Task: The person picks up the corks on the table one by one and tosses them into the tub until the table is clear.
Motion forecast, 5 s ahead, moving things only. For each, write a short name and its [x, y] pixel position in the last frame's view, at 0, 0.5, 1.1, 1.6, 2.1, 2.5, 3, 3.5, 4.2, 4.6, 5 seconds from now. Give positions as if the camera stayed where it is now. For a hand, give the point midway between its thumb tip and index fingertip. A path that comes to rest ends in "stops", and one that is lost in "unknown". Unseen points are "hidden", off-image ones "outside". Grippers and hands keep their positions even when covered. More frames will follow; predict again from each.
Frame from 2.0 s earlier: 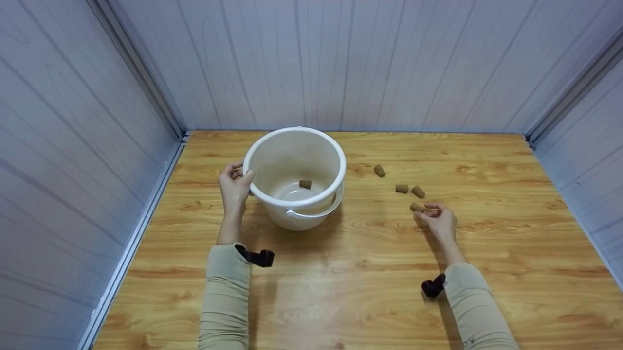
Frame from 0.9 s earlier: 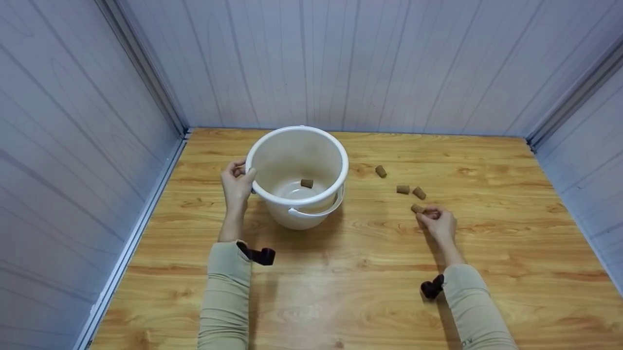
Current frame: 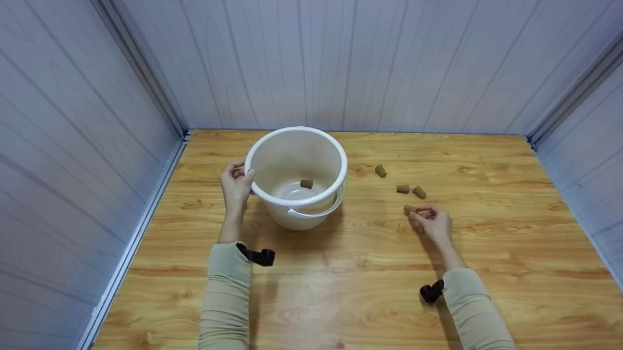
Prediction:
brown cork: [410, 209] [399, 202] [389, 197] [380, 192] [367, 186] [354, 178] [340, 167] [323, 161] [307, 160] [321, 191] hidden
right hand: [412, 211] [402, 204] [391, 199] [382, 194] [370, 187] [358, 180] [342, 169] [326, 162] [310, 161] [311, 159] [316, 160]

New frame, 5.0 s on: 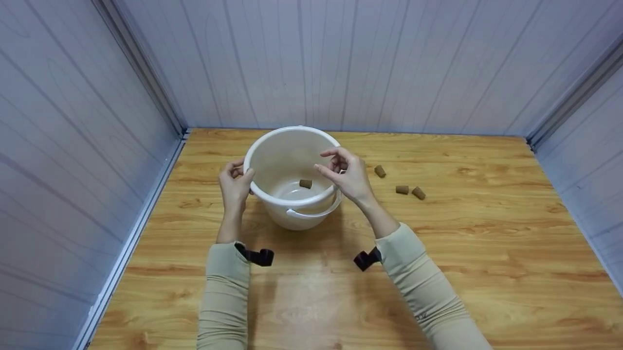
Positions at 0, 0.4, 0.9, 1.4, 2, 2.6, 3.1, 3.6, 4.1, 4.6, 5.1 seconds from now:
right hand: [316, 160] [328, 162] [344, 164] [362, 167] [382, 171] [398, 176] [411, 183] [417, 189] stops

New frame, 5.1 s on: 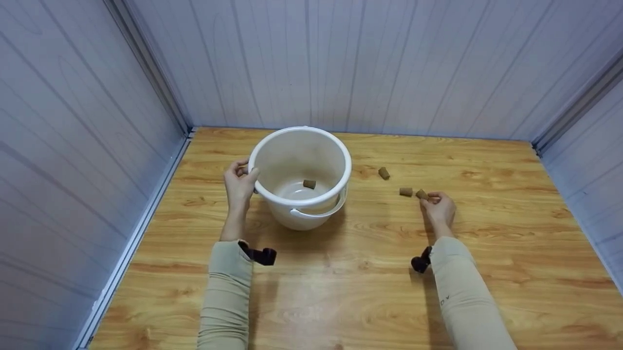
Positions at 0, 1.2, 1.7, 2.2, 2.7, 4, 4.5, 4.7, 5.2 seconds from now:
brown cork: [422, 195] [421, 187] [411, 180] [401, 178] [392, 174] [357, 166] [345, 160] [339, 157] [327, 155]
right hand: [422, 196] [420, 190] [411, 182] [402, 179] [392, 176] [358, 167] [345, 161] [340, 160] [328, 157]

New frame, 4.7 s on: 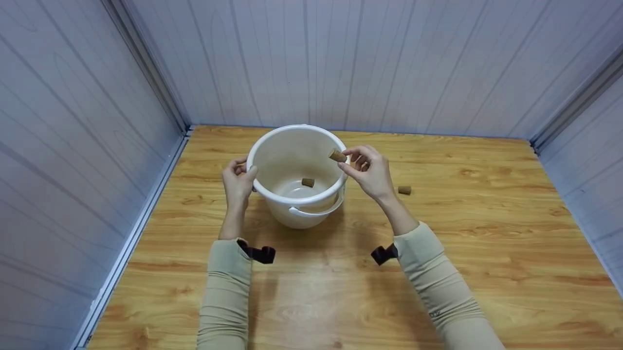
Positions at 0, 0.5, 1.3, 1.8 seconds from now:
brown cork: [338, 156] [326, 153] [299, 189] [299, 189]
right hand: [339, 158] [326, 155] [326, 150] [340, 150]

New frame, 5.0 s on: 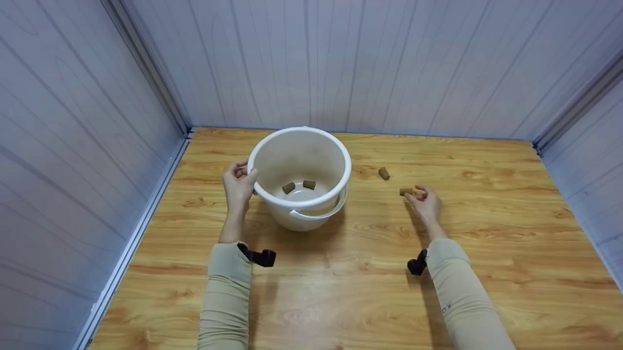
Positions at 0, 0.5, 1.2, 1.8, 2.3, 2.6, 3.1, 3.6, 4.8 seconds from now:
brown cork: [406, 192] [406, 192] [405, 193] [405, 194] [404, 197] [399, 196] [390, 194] [377, 191] [350, 183]
right hand: [408, 188] [408, 189] [407, 192] [407, 194] [406, 197] [400, 196] [391, 195] [379, 193] [353, 184]

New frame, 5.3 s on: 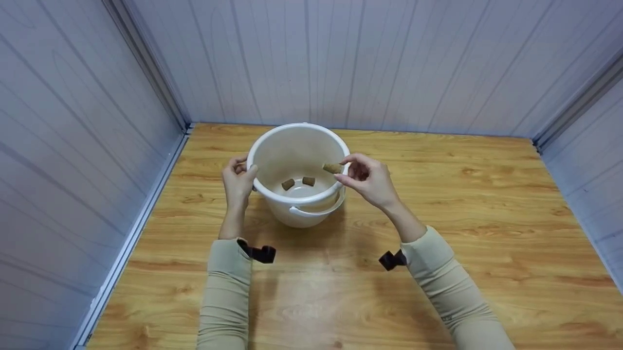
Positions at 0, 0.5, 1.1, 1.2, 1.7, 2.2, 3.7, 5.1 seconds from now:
brown cork: [333, 168] [319, 157] [311, 190] hidden hidden hidden hidden hidden
right hand: [335, 169] [322, 158] [324, 151] [328, 149] [350, 141] [366, 139] [383, 166] [382, 170]

